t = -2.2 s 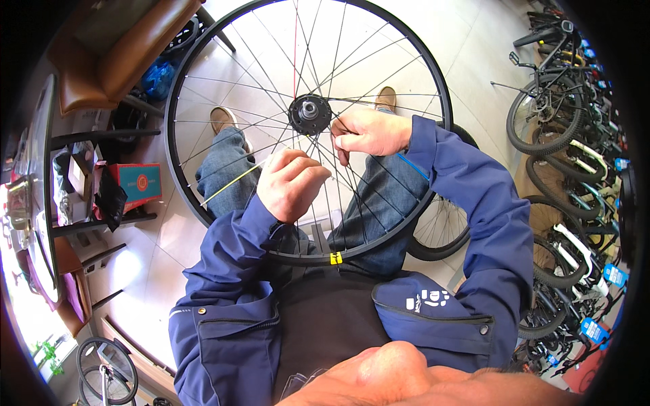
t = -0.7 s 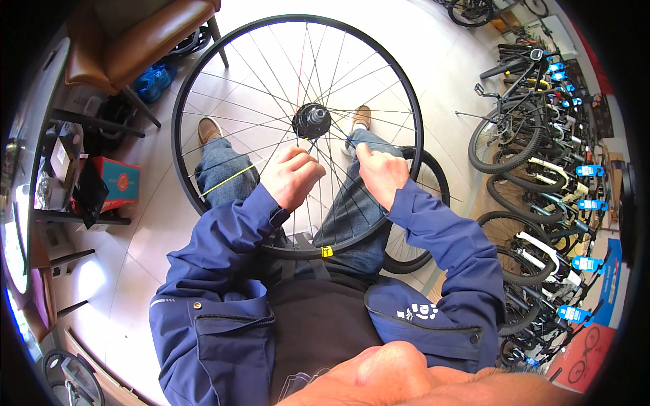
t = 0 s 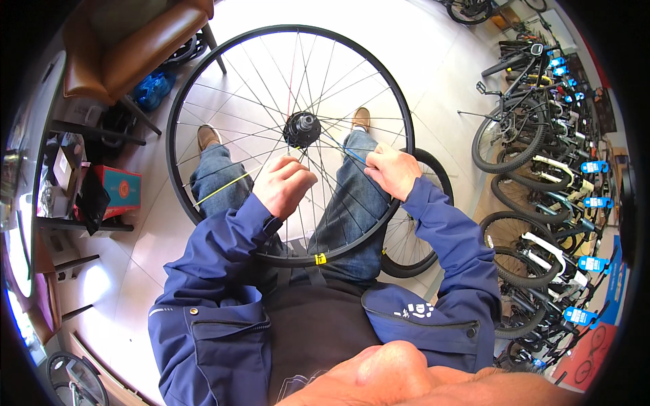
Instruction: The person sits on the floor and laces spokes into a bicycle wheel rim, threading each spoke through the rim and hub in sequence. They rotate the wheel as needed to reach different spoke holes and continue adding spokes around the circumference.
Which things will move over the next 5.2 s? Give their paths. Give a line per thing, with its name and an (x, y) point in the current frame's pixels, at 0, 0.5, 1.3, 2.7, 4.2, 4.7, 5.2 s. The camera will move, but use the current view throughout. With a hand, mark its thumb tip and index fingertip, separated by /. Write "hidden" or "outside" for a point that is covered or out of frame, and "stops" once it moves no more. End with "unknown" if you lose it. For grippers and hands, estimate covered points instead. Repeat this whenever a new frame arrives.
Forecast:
left hand: (308, 185)/(314, 180) (308, 185)/(315, 180) (306, 186)/(315, 181) (318, 216)/(330, 206) (324, 226)/(329, 216) (323, 230)/(327, 222) (324, 231)/(329, 222)
right hand: (368, 171)/(373, 167) (371, 150)/(368, 149) (374, 126)/(374, 118) (351, 201)/(345, 197) (360, 177)/(358, 193) (370, 214)/(368, 208) (352, 214)/(350, 209)

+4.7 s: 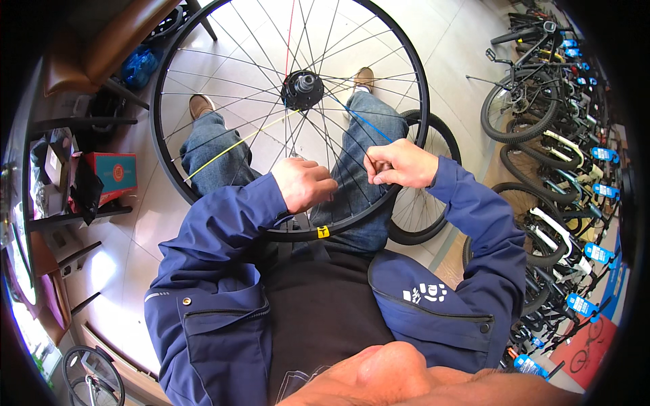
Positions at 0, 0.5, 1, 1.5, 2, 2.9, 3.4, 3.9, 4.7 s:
left hand: (326, 198)/(331, 189) (328, 199)/(333, 189) (323, 192)/(332, 179) (326, 179)/(335, 169) (330, 182)/(338, 167) (335, 177)/(336, 172) (334, 175)/(329, 176) (326, 176)/(327, 177) (318, 180)/(317, 175)
right hand: (377, 180)/(375, 174) (358, 180)/(356, 175) (346, 179)/(349, 170) (340, 187)/(343, 176) (345, 188)/(346, 169) (343, 190)/(353, 198) (339, 194)/(347, 197) (334, 193)/(345, 197) (323, 205)/(323, 202)

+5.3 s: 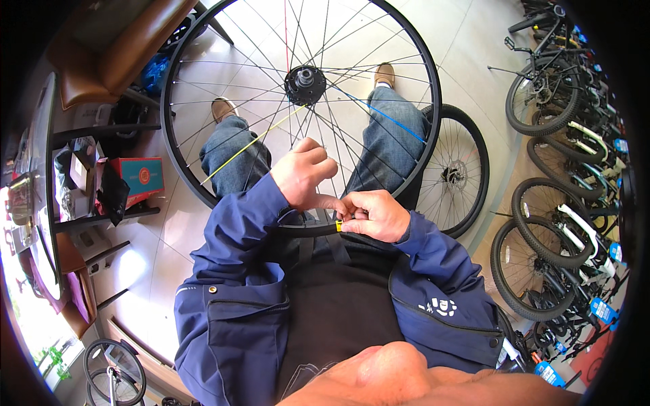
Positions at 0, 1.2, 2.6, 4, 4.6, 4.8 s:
black bicycle wheel with coloured spokes: (305, 87) (305, 82) (307, 91) (314, 78) stops
left hand: (337, 209)/(329, 174) (332, 203)/(322, 175) (324, 177)/(344, 162) (319, 142)/(321, 119) stops
right hand: (343, 228)/(341, 216) (338, 208)/(336, 199) (369, 117)/(369, 130) (369, 122)/(372, 107) (327, 149)/(318, 154) (322, 152)/(318, 153)

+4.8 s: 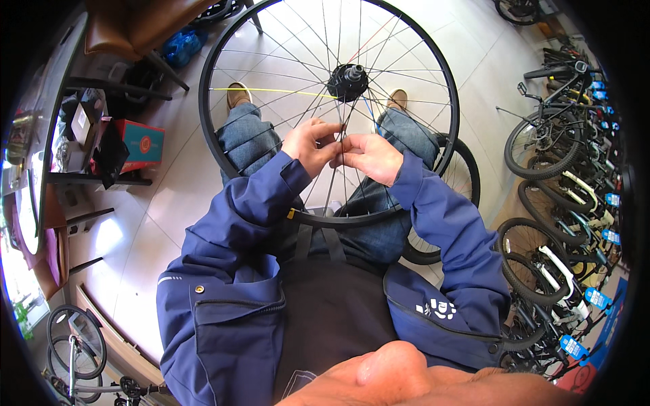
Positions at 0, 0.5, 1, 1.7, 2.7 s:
left hand: (335, 146)/(341, 128) (342, 148)/(338, 144) (349, 175)/(338, 154) (346, 174)/(338, 159) (349, 168)/(343, 133)
right hand: (337, 157)/(332, 157) (348, 154)/(346, 156) (362, 148)/(361, 148) (360, 163)/(359, 174) (360, 190)/(358, 183)

